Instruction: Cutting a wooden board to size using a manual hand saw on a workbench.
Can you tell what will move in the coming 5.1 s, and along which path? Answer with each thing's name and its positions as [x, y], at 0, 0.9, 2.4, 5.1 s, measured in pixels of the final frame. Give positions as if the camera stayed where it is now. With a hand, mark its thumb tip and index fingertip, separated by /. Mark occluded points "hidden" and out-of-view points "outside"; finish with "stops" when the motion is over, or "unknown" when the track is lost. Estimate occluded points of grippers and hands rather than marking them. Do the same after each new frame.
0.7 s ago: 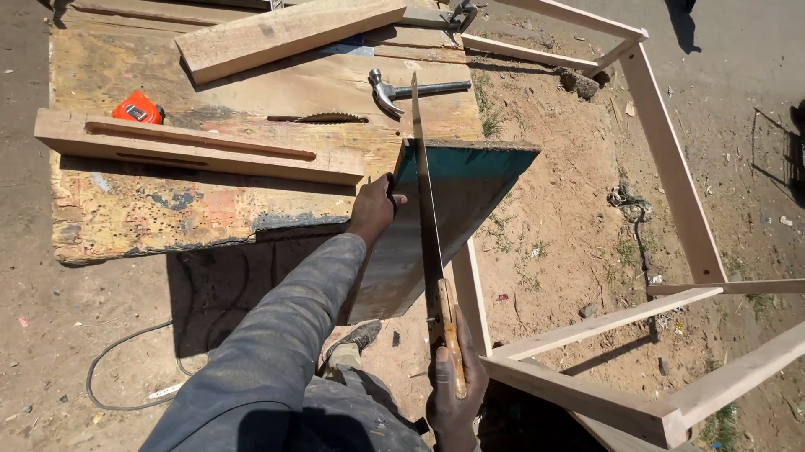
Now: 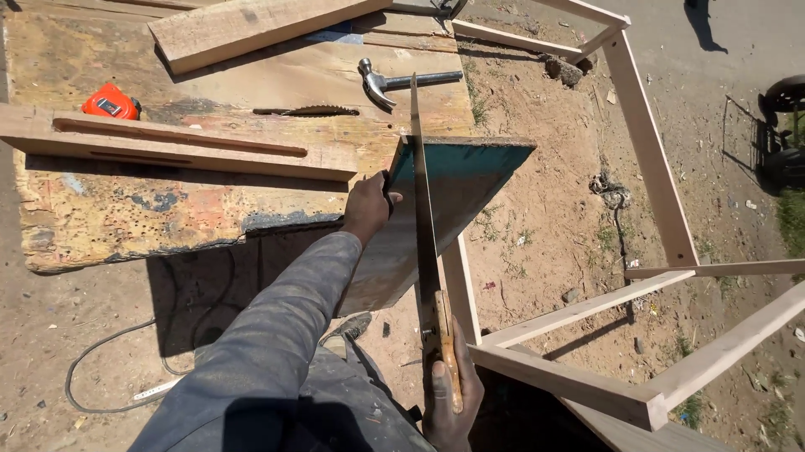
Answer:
hand saw with wooden handle: [426, 249] [410, 132] [426, 137] [580, 292]
wooden board with teal painted end: [438, 213] [417, 201] [417, 216] [457, 252]
left hand: [391, 196]/[381, 200] [398, 196]/[380, 199] [398, 200]/[385, 198] [416, 173]/[410, 165]
right hand: [437, 360]/[458, 321] [429, 246]/[447, 213] [435, 232]/[449, 199] [575, 381]/[585, 348]

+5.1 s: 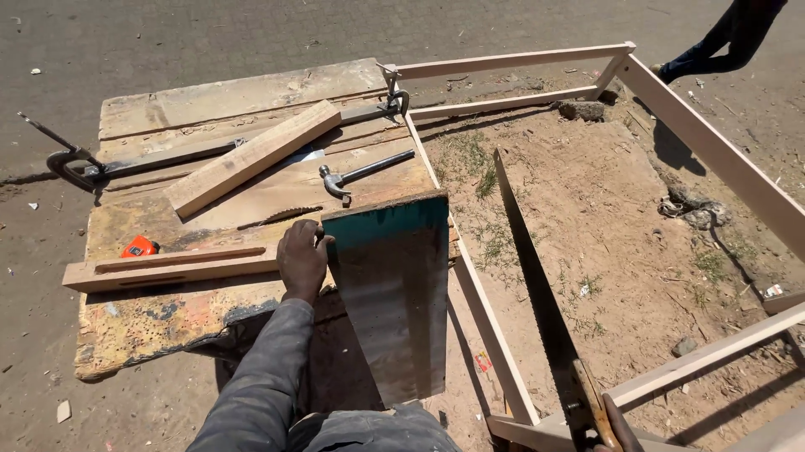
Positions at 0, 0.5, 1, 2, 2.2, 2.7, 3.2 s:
hand saw with wooden handle: [550, 320] [530, 288] [500, 241] [362, 218] [362, 218] [362, 218] hidden
wooden board with teal painted end: [392, 301] [394, 298] [384, 343] [375, 314] [374, 315] [352, 371] [202, 251]
left hand: [332, 237]/[319, 233] [333, 229]/[317, 222] [335, 329]/[319, 322] [304, 297]/[301, 291] [305, 293]/[295, 290] [267, 375]/[272, 375] outside/[34, 258]

